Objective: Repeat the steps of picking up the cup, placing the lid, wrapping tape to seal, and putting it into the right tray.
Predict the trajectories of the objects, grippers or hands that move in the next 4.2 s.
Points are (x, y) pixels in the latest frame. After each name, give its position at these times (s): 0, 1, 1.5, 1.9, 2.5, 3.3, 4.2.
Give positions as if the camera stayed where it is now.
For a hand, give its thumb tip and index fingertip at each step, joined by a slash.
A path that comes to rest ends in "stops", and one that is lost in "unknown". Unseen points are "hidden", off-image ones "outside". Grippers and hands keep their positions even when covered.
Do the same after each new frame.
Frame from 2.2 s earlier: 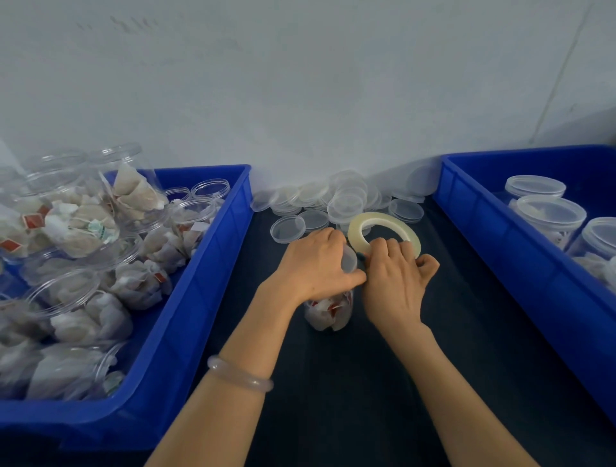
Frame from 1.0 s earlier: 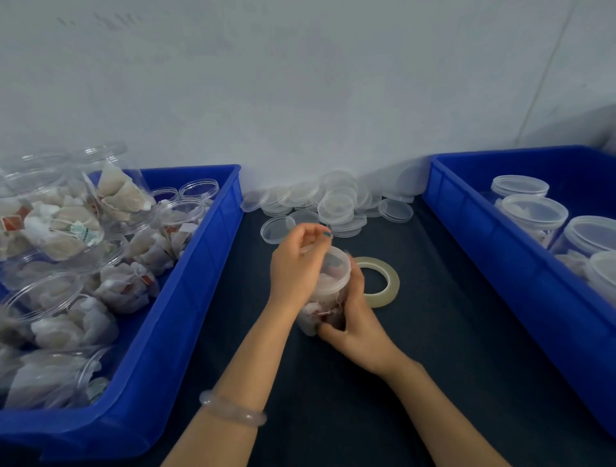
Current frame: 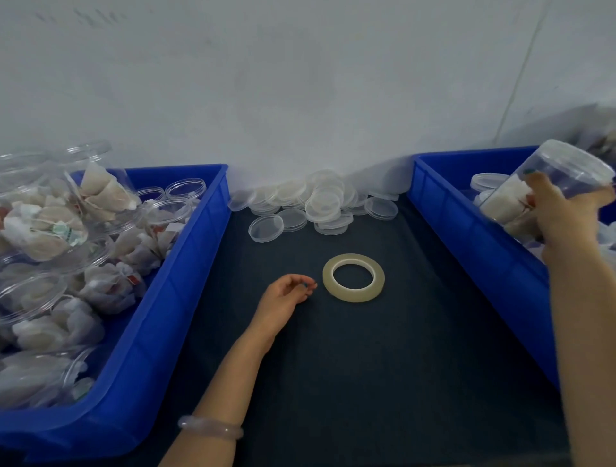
lidded clear jar of tea bags: (544, 193) (533, 223) (534, 236) stops
clear jar of tea bags: (38, 218) (38, 218) (38, 218) (38, 218) (27, 221) (254, 240) (297, 275)
left hand: (302, 284)/(315, 281) (304, 292)/(315, 288) (240, 308)/(242, 286) (139, 270)/(148, 234) (56, 206)/(7, 148) (256, 234)/(260, 219) (274, 261)/(266, 234)
right hand: (526, 173)/(582, 185) (502, 224)/(561, 208) (474, 246)/(516, 223) (212, 285)/(195, 265) (136, 299)/(134, 266) (232, 254)/(272, 205) (280, 305)/(304, 257)

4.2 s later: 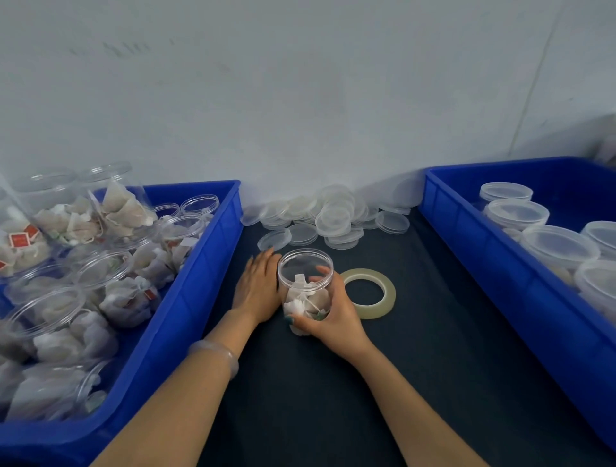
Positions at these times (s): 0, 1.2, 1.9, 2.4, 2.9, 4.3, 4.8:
roll of clear tape: (365, 294) (365, 294) (365, 294) (365, 294) (365, 294) (369, 258) (376, 258)
clear jar of tea bags: (306, 291) (309, 296) (315, 296) (309, 305) (298, 295) (303, 279) (303, 279)
translucent plastic lid: (274, 240) (294, 271) (315, 263) (296, 263) (291, 260) (305, 257) (305, 257)
left hand: (284, 275)/(276, 248) (337, 241)/(318, 256) (343, 262)/(329, 252) (317, 257)/(331, 247) (312, 272)/(324, 250) (359, 259)/(355, 256) (360, 278)/(356, 268)
right hand: (289, 320)/(313, 272) (291, 318)/(318, 275) (293, 323)/(315, 277) (320, 299)/(304, 295) (329, 293)/(329, 277) (370, 283)/(363, 266) (368, 283)/(364, 267)

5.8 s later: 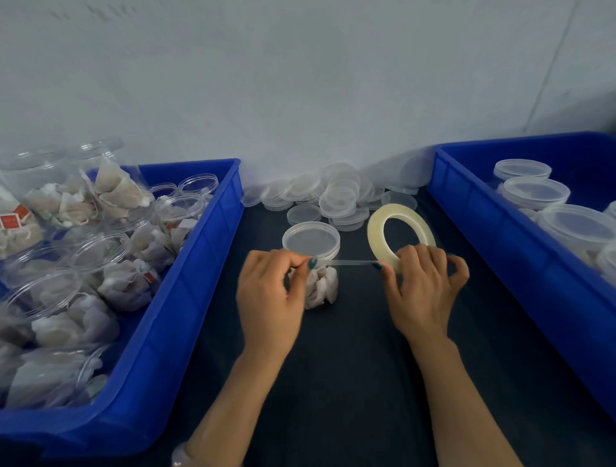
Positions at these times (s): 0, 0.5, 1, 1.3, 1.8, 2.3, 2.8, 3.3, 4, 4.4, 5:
roll of clear tape: (401, 238) (392, 235) (377, 231) (371, 240) (375, 241) (391, 240) (371, 238) (376, 240) (363, 238) (367, 229) (381, 222)
clear jar of tea bags: (314, 272) (314, 272) (309, 261) (312, 260) (315, 262) (318, 271) (315, 276) (311, 276) (310, 281) (307, 281) (305, 284)
translucent plastic lid: (311, 240) (311, 240) (310, 237) (313, 237) (314, 241) (319, 249) (317, 252) (314, 250) (318, 249) stops
left hand: (303, 265)/(300, 268) (273, 264)/(272, 268) (306, 251)/(289, 226) (307, 238)/(305, 229) (344, 267)/(297, 227) (328, 287)/(310, 235) (334, 293)/(314, 230) (320, 282)/(314, 234) (359, 275)/(330, 236) (340, 274)/(330, 229) (349, 264)/(330, 227)
right hand: (382, 256)/(397, 266) (361, 250)/(387, 258) (354, 243)/(375, 249) (358, 244)/(375, 254) (365, 246)/(370, 253) (371, 252)/(392, 261) (352, 254)/(366, 256) (369, 256)/(386, 261) (352, 255)/(369, 257) (363, 251)/(362, 252) (361, 238)/(367, 254)

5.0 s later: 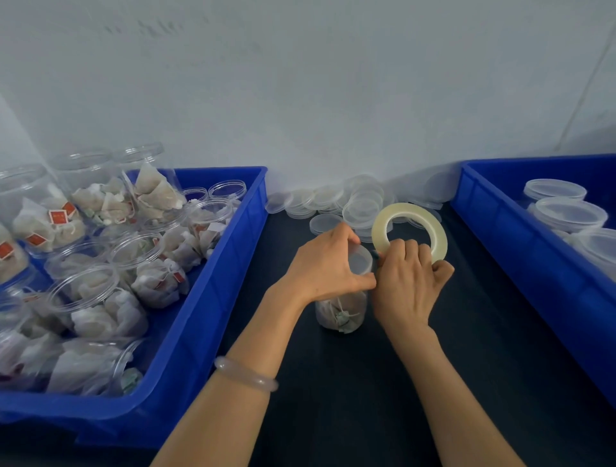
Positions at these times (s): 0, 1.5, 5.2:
roll of clear tape: (409, 236) (398, 293) (398, 293)
clear jar of tea bags: (343, 294) (523, 181) (614, 208)
translucent plastic lid: (349, 260) (548, 161) outside
left hand: (375, 276)/(357, 239) (332, 285)/(344, 284) unknown
right hand: (388, 251)/(392, 267) (490, 175)/(582, 155) unknown

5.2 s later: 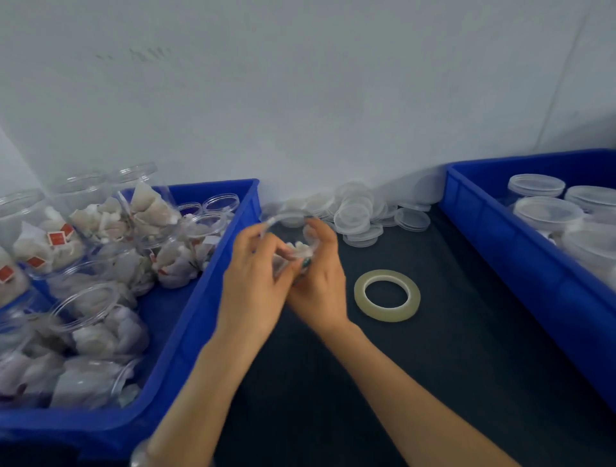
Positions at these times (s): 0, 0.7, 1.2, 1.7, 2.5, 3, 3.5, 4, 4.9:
clear jar of tea bags: hidden (332, 277) (333, 275) (333, 276) (335, 277) (338, 281) (340, 277) (342, 283) (352, 305)
translucent plastic lid: (319, 230) (319, 230) (316, 248) (305, 229) (334, 254) (338, 253) (337, 253) (340, 261) (333, 263)

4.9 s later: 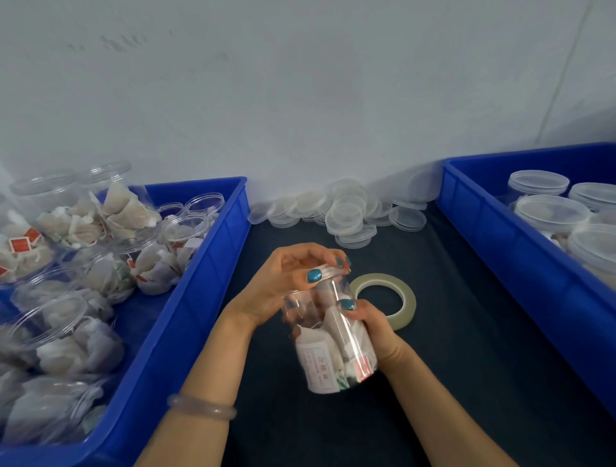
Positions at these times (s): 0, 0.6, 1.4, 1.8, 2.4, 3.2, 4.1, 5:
roll of clear tape: (382, 301) (378, 302) (371, 269) (373, 258) (376, 253) (397, 253) (381, 250) (365, 251)
clear jar of tea bags: (329, 332) (303, 305) (299, 285) stops
translucent plastic lid: (316, 273) (306, 265) (302, 258) stops
left hand: (324, 274)/(340, 263) (330, 274)/(336, 258) (348, 275)/(354, 246) (366, 268)/(360, 257) (365, 274)/(359, 271) (299, 291)/(302, 284) (264, 277)/(268, 271) (331, 281)/(293, 244)
right hand: (327, 307)/(297, 304) (387, 272)/(380, 272) (376, 282)/(375, 288) (386, 290)/(371, 275) (374, 278)/(366, 271) (381, 275)/(396, 282) (354, 261)/(379, 269) (361, 264)/(359, 270)

